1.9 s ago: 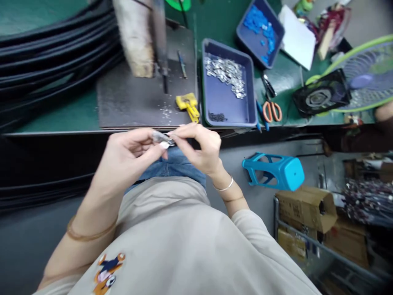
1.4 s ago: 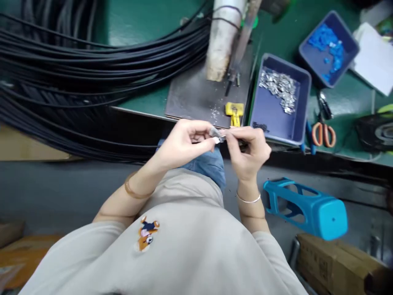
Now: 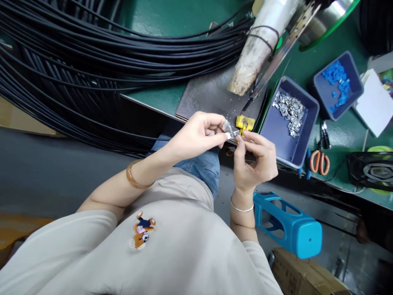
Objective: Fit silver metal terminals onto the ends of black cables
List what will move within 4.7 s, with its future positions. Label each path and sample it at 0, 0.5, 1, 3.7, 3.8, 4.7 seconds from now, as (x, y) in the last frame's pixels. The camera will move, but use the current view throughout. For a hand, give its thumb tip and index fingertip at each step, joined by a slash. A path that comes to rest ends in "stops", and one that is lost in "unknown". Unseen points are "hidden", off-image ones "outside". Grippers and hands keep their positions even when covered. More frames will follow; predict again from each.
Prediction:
black cable: (212, 134) (219, 120) (219, 117) (179, 154) (193, 153) (186, 158)
silver metal terminal: (236, 134) (243, 113) (244, 108) (200, 159) (211, 155) (199, 161)
thin solder wire: (256, 125) (260, 111) (263, 103) hidden hidden (264, 107)
left hand: (230, 138)/(228, 142) (240, 126)/(234, 127) (238, 122)/(237, 122) (182, 159)/(177, 162) (189, 157)/(180, 164) (190, 156)/(191, 159)
right hand: (238, 142)/(241, 143) (240, 128)/(239, 129) (241, 126)/(241, 123) unknown

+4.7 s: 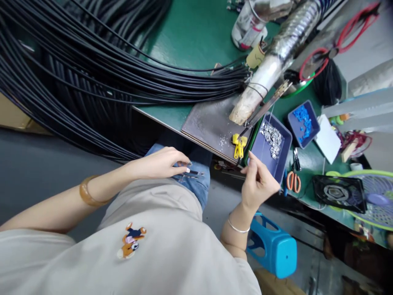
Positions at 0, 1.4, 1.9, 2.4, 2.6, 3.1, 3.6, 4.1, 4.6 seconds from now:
black cable: hidden (187, 89) (214, 158) (213, 155) (212, 154) (214, 153) (216, 154) (225, 160) (214, 151)
thin solder wire: (255, 135) (280, 154) (258, 147) (253, 139) (252, 138) (255, 140) (254, 139) (257, 140) (257, 142)
left hand: (190, 169)/(188, 172) (182, 110)/(180, 117) (229, 161)/(227, 163) (228, 159)/(224, 160) (226, 161)/(224, 161) (231, 161)/(223, 162) (229, 156)/(229, 158) (229, 158)/(230, 158) (234, 156)/(220, 163)
right hand: (250, 161)/(249, 151) (298, 180)/(291, 170) (264, 163)/(254, 159) (233, 156)/(230, 157) (231, 157)/(229, 158) (231, 156)/(229, 158) (234, 157)/(232, 158) (237, 158)/(236, 162) (235, 158)/(234, 156)

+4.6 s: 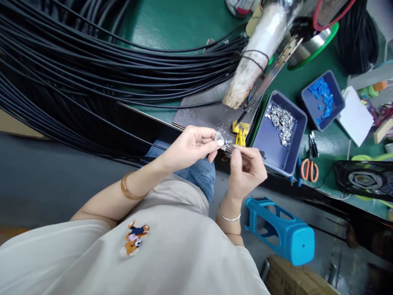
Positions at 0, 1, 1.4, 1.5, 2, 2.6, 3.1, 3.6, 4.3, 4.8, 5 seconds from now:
black cable: (208, 143) (207, 144) (111, 135) (168, 145) (192, 159) (203, 137) (212, 139) (212, 134) (215, 127) stops
silver metal terminal: hidden hidden hidden hidden hidden (283, 138) (249, 143) (235, 138) (232, 131) stops
thin solder wire: (259, 127) (255, 126) (274, 142) (285, 141) (280, 120) (277, 123) (259, 127) (256, 125) (256, 121) stops
left hand: (230, 147)/(215, 156) (225, 146)/(218, 153) (249, 156)/(258, 174) (227, 220)/(224, 243) (207, 171)/(210, 174) (222, 143)/(215, 149) (230, 145)/(222, 154) (227, 140)/(222, 147) (228, 133)/(222, 139) stops
right hand: (234, 149)/(232, 147) (246, 148)/(244, 148) (277, 169)/(283, 169) (276, 165)/(277, 168) (284, 141)/(285, 144) (286, 144)/(285, 145) (248, 151)/(250, 148) (240, 144)/(243, 148) (234, 141)/(236, 144) stops

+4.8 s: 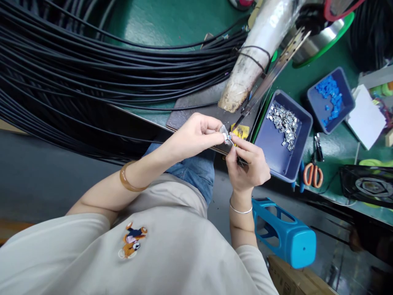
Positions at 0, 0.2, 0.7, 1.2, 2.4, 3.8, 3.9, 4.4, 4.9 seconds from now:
black cable: (210, 133) (210, 132) (211, 137) (207, 141) (211, 134) (213, 126) stops
silver metal terminal: (229, 138) (229, 137) (228, 142) (225, 145) (228, 139) (231, 133) stops
thin solder wire: (254, 126) (254, 126) (254, 127) (253, 139) (254, 127) (254, 121) stops
left hand: (224, 139)/(216, 145) (225, 139)/(217, 144) (225, 145)/(218, 148) (223, 149)/(216, 153) (223, 141)/(214, 147) (226, 132)/(215, 137) (226, 133)/(215, 137) (224, 135)/(216, 140) (223, 134)/(222, 138)
right hand: (231, 146)/(232, 150) (230, 146)/(231, 150) (229, 149)/(230, 148) (245, 147)/(249, 154) (231, 147)/(233, 152) (234, 138)/(233, 143) (234, 139)/(233, 143) (232, 139)/(234, 145) (233, 138)/(235, 141)

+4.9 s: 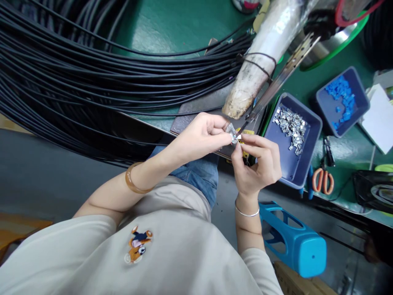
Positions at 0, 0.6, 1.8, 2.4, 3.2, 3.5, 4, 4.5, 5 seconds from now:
black cable: (217, 134) (217, 135) (211, 148) (202, 152) (206, 151) (206, 156) (207, 151) (209, 157) (210, 157)
silver metal terminal: (235, 139) (236, 140) (234, 154) (229, 159) (231, 158) (231, 162) (233, 153) (232, 157) (231, 158)
thin solder wire: (259, 126) (260, 126) (262, 133) (258, 146) (281, 129) (291, 125) (286, 127) (262, 134) (257, 134)
left hand: (227, 140)/(226, 145) (230, 141)/(226, 146) (228, 157)/(224, 158) (220, 164)/(216, 165) (229, 161)/(221, 163) (226, 166)/(220, 170) (223, 156)/(218, 162) (228, 160)/(223, 163) (224, 160)/(222, 165)
right hand: (238, 144)/(239, 148) (236, 147)/(238, 150) (240, 151)/(241, 153) (240, 172)/(236, 173) (270, 161)/(272, 164) (270, 161)/(274, 160) (281, 155)/(282, 157) (239, 158)/(242, 152) (237, 160)/(239, 156)

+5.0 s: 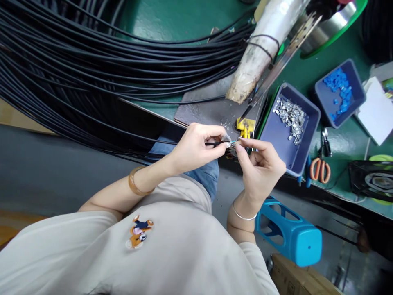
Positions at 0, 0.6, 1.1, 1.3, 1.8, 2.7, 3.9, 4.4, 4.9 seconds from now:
black cable: (212, 143) (211, 146) (212, 137) (212, 133) (218, 123) (219, 121) (218, 125) (220, 122) (222, 119)
silver metal terminal: (233, 143) (233, 145) (231, 138) (230, 135) (236, 127) (236, 126) (235, 130) (238, 127) (240, 126)
thin solder wire: (259, 119) (260, 122) (260, 137) (265, 137) (262, 119) (263, 114) (262, 114) (264, 112) (266, 110)
left hand: (227, 145)/(225, 151) (228, 148)/(224, 152) (230, 141)/(223, 146) (226, 139)/(223, 144) (235, 131)/(228, 134) (233, 129)/(228, 131) (228, 133)/(227, 140) (230, 130)/(225, 137) (232, 128)/(228, 133)
right hand: (239, 145)/(240, 141) (238, 144)/(237, 149) (282, 150)/(288, 140) (271, 155)/(278, 142) (239, 139)/(239, 142) (240, 139)/(239, 142) (239, 139)/(242, 142) (241, 137)/(242, 139) (244, 135)/(243, 137)

